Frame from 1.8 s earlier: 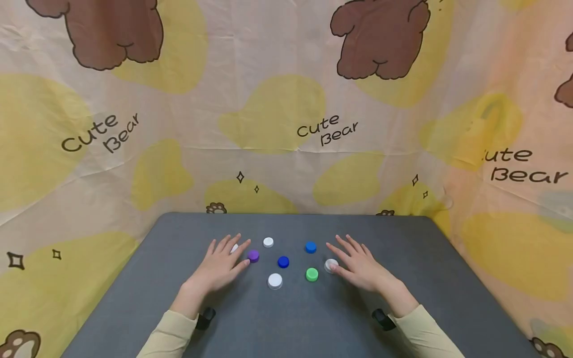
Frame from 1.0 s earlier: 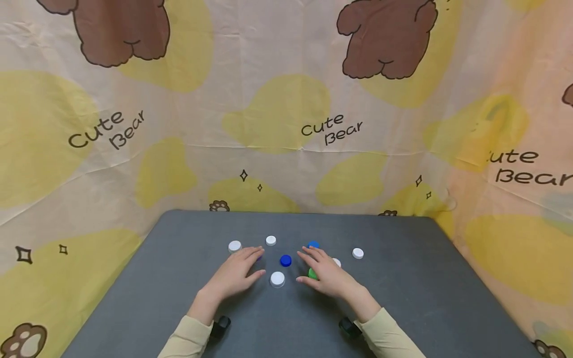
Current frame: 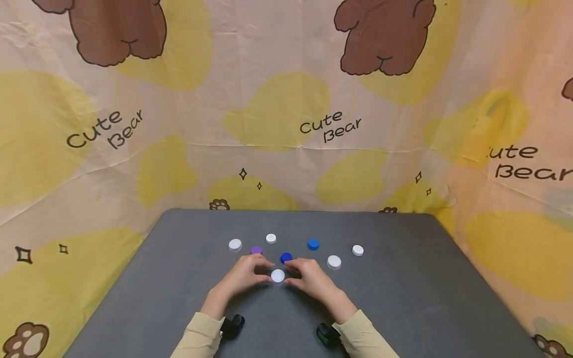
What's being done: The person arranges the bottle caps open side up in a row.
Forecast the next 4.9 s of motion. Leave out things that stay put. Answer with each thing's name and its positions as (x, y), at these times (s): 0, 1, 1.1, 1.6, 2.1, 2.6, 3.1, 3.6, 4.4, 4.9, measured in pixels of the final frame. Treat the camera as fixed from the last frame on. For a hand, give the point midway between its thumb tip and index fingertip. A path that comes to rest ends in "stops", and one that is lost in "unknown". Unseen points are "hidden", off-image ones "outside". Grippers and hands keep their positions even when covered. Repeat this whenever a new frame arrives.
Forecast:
large white bottle cap: (278, 275) (277, 276) (276, 276) (276, 276) (275, 275) (268, 274) (260, 275) (253, 275) (245, 278) (244, 279)
left hand: (270, 274) (271, 277) (271, 277) (271, 278) (270, 278) (264, 277) (255, 277) (247, 277) (238, 274) (236, 278)
right hand: (281, 274) (276, 279) (275, 280) (276, 279) (274, 279) (267, 278) (258, 278) (250, 279) (245, 278) (244, 278)

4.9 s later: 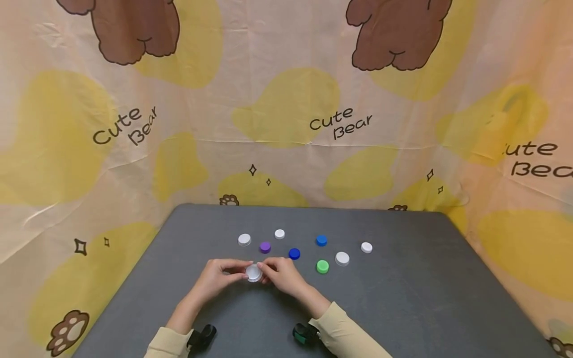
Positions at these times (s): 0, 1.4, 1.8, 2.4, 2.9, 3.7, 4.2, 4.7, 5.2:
large white bottle cap: (253, 272) (233, 280) (226, 283) (218, 285) (215, 284) stops
left hand: (246, 271) (225, 282) (218, 285) (210, 286) (206, 285) (203, 284) (202, 283) (206, 272) (221, 256)
right hand: (253, 271) (231, 284) (226, 286) (219, 288) (215, 288) (213, 287) (213, 287) (220, 278) (234, 255)

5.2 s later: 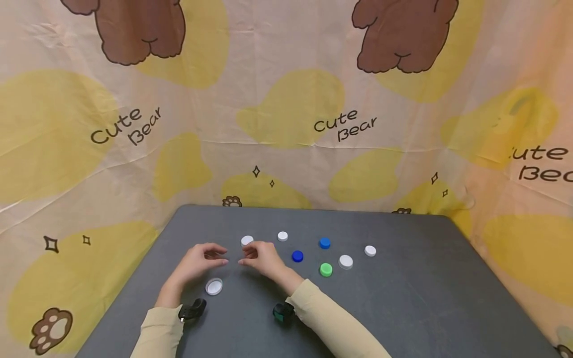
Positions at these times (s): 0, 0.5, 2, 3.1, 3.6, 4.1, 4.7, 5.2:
large white bottle cap: (247, 241) (247, 241) (248, 241) (246, 240) (247, 245) (250, 254) (253, 264) (250, 274)
left hand: (223, 258) (234, 242) (243, 244) (241, 242) (243, 247) (245, 257) (248, 267) (245, 277)
right hand: (237, 257) (246, 240) (247, 244) (245, 242) (246, 246) (249, 256) (250, 267) (247, 278)

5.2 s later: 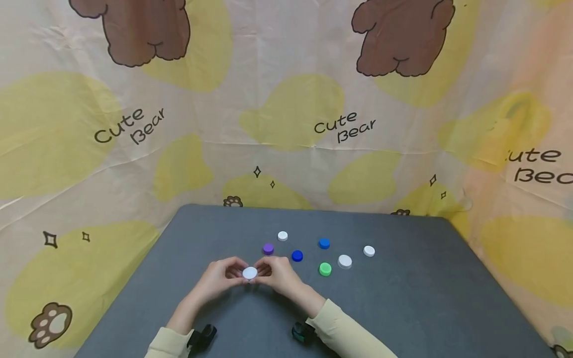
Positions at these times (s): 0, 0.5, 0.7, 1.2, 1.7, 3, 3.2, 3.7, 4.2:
large white bottle cap: (250, 272) (245, 279) (244, 278) (242, 278) (242, 279) (239, 275) (239, 273) (238, 276) (239, 282)
left hand: (245, 276) (240, 282) (239, 281) (236, 281) (236, 277) (234, 277) (234, 275) (233, 278) (233, 285)
right hand: (247, 277) (243, 282) (243, 281) (241, 279) (241, 278) (238, 279) (238, 277) (237, 280) (239, 286)

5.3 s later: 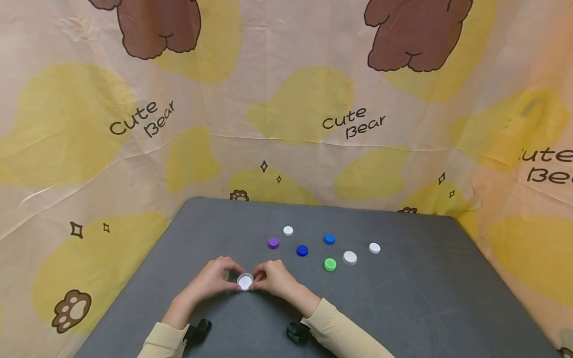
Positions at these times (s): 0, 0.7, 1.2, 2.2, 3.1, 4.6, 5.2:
purple bottle cap: (273, 243) (273, 243) (273, 243) (274, 242) (274, 242) (272, 251) (274, 260)
left hand: (240, 282) (242, 274) (258, 255) (265, 242) (268, 246) (268, 253) (269, 263)
right hand: (247, 284) (249, 281) (259, 267) (274, 246) (273, 247) (271, 254) (272, 264)

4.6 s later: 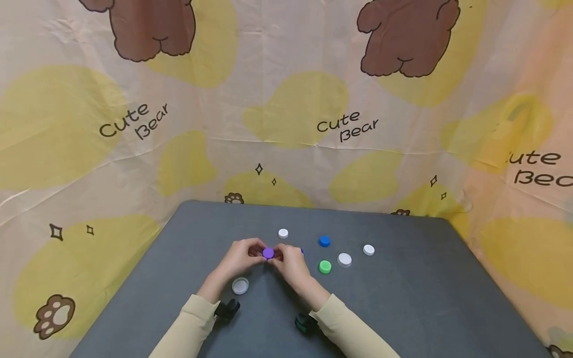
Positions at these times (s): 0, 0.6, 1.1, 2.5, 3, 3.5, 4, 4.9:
purple bottle cap: (268, 254) (269, 263) (269, 271) (270, 273) (270, 273) (272, 276) (271, 276) (268, 273)
left hand: (263, 256) (264, 266) (264, 274) stops
right hand: (266, 257) (267, 267) (267, 276) (268, 275) (269, 274) (269, 276) stops

